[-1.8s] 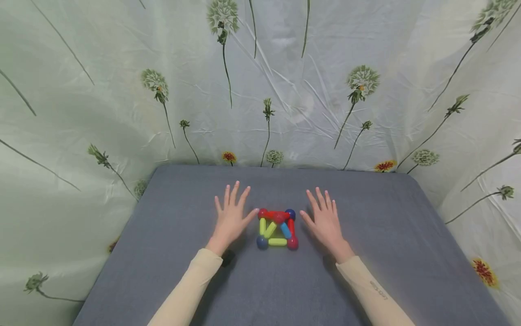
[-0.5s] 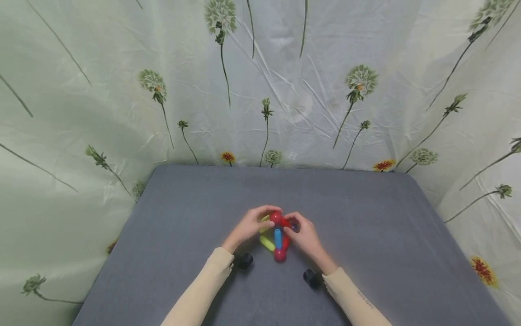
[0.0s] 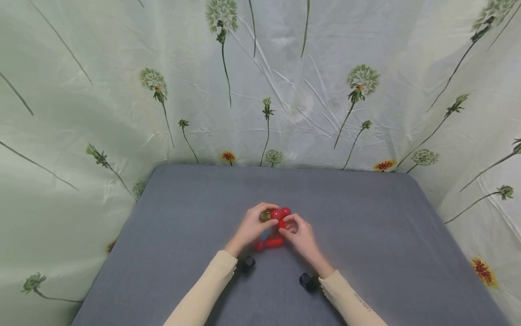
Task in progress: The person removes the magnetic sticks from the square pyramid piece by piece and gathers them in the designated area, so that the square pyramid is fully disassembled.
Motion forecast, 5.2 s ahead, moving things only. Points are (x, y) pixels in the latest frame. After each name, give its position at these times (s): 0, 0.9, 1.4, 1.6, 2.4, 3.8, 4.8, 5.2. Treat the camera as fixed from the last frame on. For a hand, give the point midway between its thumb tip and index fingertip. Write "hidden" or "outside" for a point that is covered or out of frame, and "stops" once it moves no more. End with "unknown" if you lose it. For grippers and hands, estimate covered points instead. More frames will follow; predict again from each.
red magnetic ball: (276, 215) (277, 213) (277, 213) (277, 214) (278, 221) (264, 190) stops
blue magnetic stick: (265, 235) hidden hidden hidden hidden (265, 219) stops
red magnetic stick: (282, 225) (278, 231) (268, 231) (267, 232) (267, 237) stops
yellow-green magnetic stick: (265, 216) (264, 216) (278, 216) (284, 216) (288, 221) (282, 222) stops
red magnetic stick: (282, 213) (286, 219) (283, 223) (284, 225) (284, 235) stops
red magnetic ball: (259, 245) hidden hidden hidden hidden (258, 219) stops
red magnetic stick: (274, 243) (266, 240) hidden hidden hidden (258, 232) stops
dark blue magnetic ball: (289, 234) (278, 248) (262, 244) (262, 244) (260, 245) stops
red magnetic stick: hidden (286, 235) (276, 238) (276, 239) (274, 246) stops
red magnetic ball: (287, 212) (293, 223) (292, 231) (291, 234) (289, 246) stops
dark blue magnetic ball: hidden hidden (281, 207) (283, 209) hidden (284, 218) stops
left hand: (277, 215) (277, 213) (278, 214) (277, 214) (279, 222) (263, 190) (260, 213) (265, 220)

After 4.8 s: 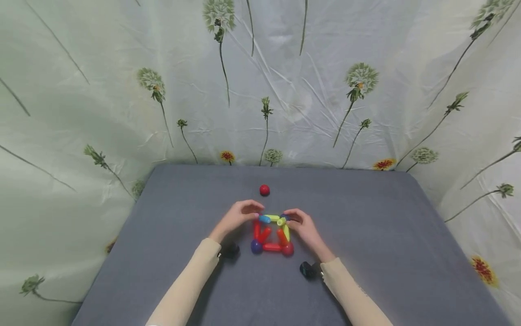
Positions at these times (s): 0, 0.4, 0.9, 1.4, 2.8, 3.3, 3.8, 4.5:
blue magnetic stick: (265, 219) (265, 217) (245, 200) (229, 191) stops
red magnetic stick: (265, 235) (265, 235) (265, 235) (265, 235) (267, 237) (239, 209) (228, 197) (228, 195)
left hand: (259, 212) (264, 220) (244, 201) (226, 191) (267, 240) (236, 211) (221, 198) (248, 207)

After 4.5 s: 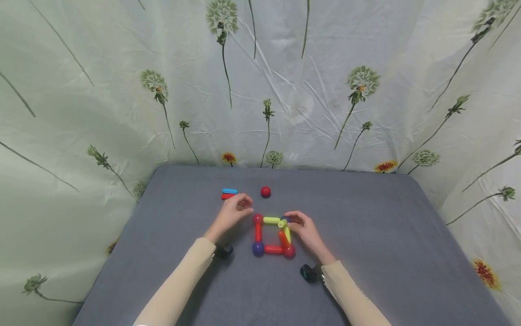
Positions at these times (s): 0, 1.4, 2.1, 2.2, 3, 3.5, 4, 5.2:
yellow-green magnetic stick: (282, 224) (235, 203) (229, 201) stops
red magnetic stick: (283, 239) (283, 239) (283, 239) (283, 239) (279, 239) (243, 214) (228, 206) (228, 205)
left hand: (250, 208) (227, 203) (221, 199) (230, 200) (277, 239) (237, 216) (218, 206) (260, 212)

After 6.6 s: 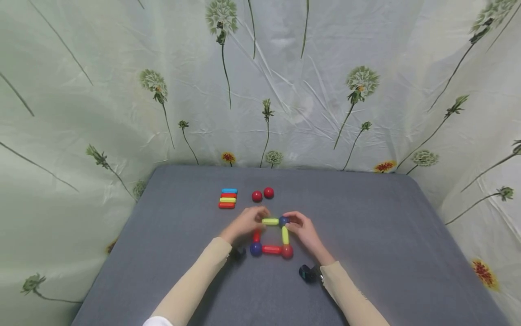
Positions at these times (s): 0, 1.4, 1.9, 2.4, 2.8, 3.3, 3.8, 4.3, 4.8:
yellow-green magnetic stick: (270, 221) (228, 210) stops
red magnetic stick: (256, 236) (256, 236) (258, 234) (246, 224) (227, 216) stops
dark blue magnetic ball: (256, 249) (256, 249) (256, 249) (256, 249) (256, 249) (256, 249) (257, 249) (261, 215) (262, 207)
left hand: (266, 223) (220, 210) (257, 234) (242, 223) (219, 216) (241, 228) (258, 254) (261, 216) (260, 205)

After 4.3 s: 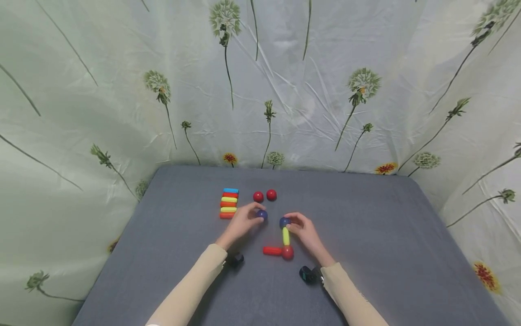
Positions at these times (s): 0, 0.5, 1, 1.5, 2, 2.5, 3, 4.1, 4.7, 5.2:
red magnetic stick: (272, 251) (272, 251) (272, 251) (273, 249) (267, 248) (236, 224) (230, 221) stops
red magnetic ball: (287, 253) (287, 253) (287, 253) (287, 253) (287, 253) (287, 253) (287, 253) (257, 215) (260, 206) (260, 209)
yellow-green magnetic stick: (286, 236) (286, 236) (286, 236) (286, 236) (282, 236) (282, 236) (281, 236) (274, 232) stops
left hand: (262, 217) (262, 206) (270, 240) (275, 252) (266, 251) (233, 226) (227, 221) (258, 218) (258, 206) (270, 233)

